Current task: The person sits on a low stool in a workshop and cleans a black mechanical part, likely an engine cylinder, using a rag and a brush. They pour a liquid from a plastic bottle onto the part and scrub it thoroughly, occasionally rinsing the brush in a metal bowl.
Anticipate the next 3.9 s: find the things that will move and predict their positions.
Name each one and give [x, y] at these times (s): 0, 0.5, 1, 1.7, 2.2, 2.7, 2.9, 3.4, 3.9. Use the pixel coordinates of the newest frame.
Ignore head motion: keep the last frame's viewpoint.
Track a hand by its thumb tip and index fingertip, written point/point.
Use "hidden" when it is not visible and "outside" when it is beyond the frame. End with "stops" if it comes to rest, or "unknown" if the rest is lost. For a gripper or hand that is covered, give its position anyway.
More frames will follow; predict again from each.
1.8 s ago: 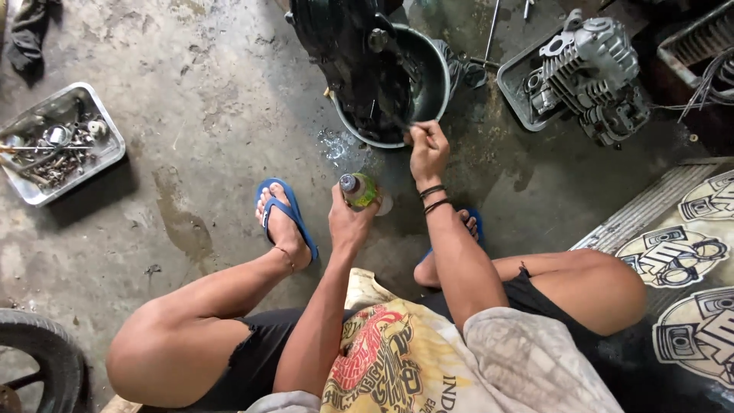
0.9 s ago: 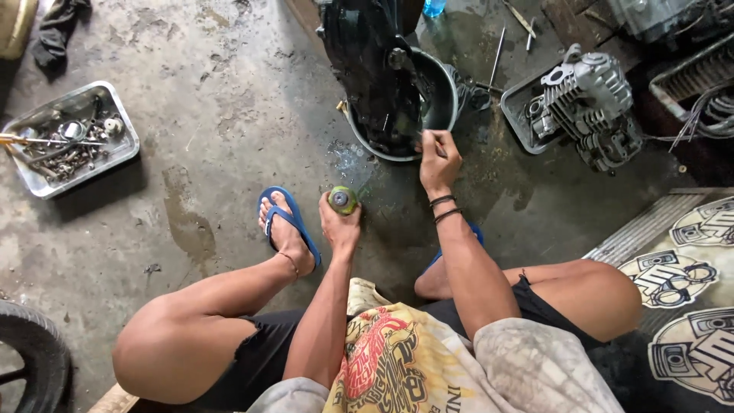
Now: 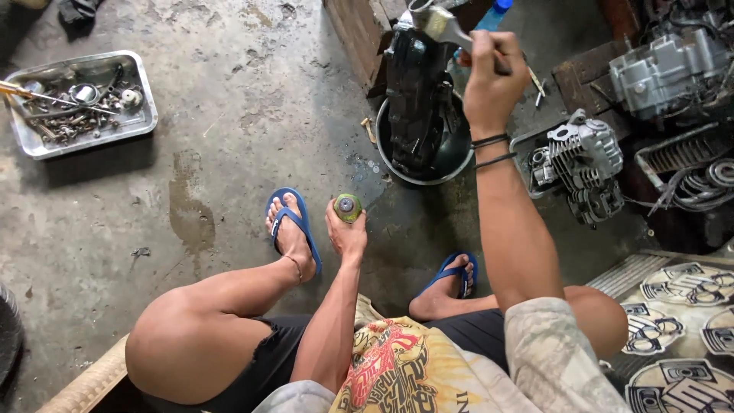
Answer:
small plastic bottle with green label: [346, 208] [345, 207] [341, 208] [342, 205] [343, 204] [350, 197] [351, 179] [349, 143] [366, 65]
paintbrush with orange handle: [461, 39] [463, 54] [447, 69] [435, 104] [426, 68] [421, 66] [420, 78] [548, 23] [530, 67]
left hand: [363, 212]/[335, 200] [361, 212]/[333, 200] [357, 210]/[328, 201] [358, 208]/[329, 199] [359, 208]/[330, 199] [366, 201]/[336, 191] [371, 183]/[336, 168] [370, 152]/[336, 128] [378, 102]/[351, 48]
right hand: [480, 34]/[472, 49] [488, 57]/[477, 65] [458, 70]/[456, 73] [431, 102]/[436, 108] [426, 57]/[428, 73] [424, 52]/[428, 65] [424, 64]/[431, 82] [564, 29]/[554, 19] [518, 77]/[534, 57]

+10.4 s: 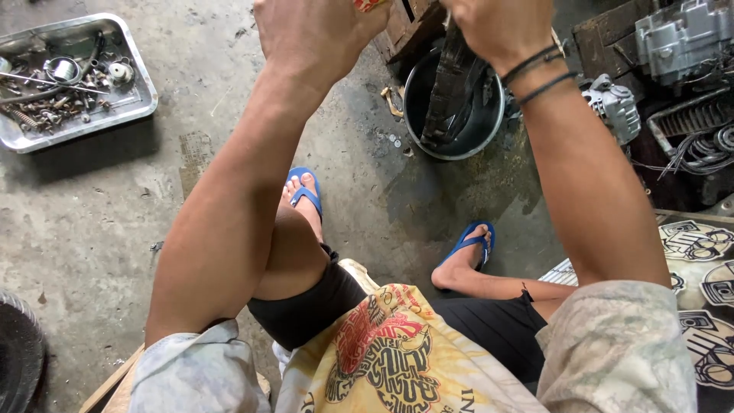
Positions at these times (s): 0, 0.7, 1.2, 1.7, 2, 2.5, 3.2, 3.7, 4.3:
paintbrush with orange handle: hidden [458, 66] [456, 73] [462, 69] [459, 70] [468, 60] [509, 35] [508, 55] [495, 67]
right hand: outside/[463, 15] [447, 71]/[459, 82] [452, 68]/[461, 82] [454, 72]/[462, 84] [453, 71]/[459, 76] [461, 71]/[467, 75] [509, 27]/[511, 36] [511, 34]/[512, 43] [489, 72]/[493, 69]

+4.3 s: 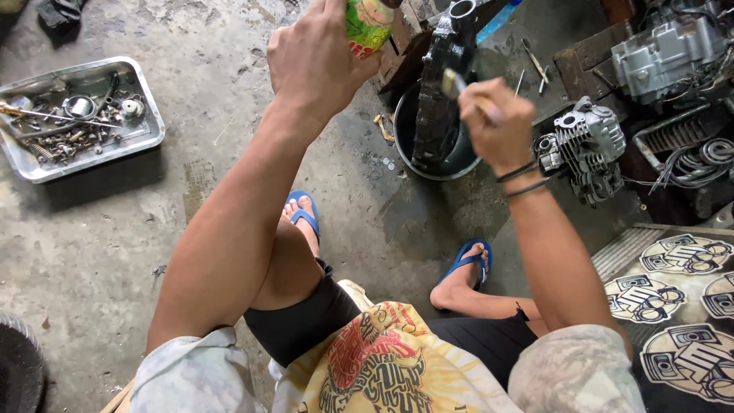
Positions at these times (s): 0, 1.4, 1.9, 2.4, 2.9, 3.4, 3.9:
small plastic bottle with green label: [370, 23] [382, 31] [382, 34] [378, 35] [391, 34] [389, 45] [394, 51]
paintbrush with orange handle: [469, 95] [437, 118] [433, 139] [438, 139] [430, 136] [421, 150] [433, 155]
left hand: [383, 62]/outside [392, 66]/[353, 22] [392, 63]/[353, 28] [390, 62]/[354, 27] [400, 64]/[365, 28] [399, 65]/[368, 15] [398, 73]/[370, 24]
right hand: [463, 99]/[468, 96] [435, 121]/[437, 120] [430, 144]/[433, 142] [432, 145]/[436, 141] [430, 145]/[430, 140] [422, 161]/[423, 160] [427, 161]/[429, 158]

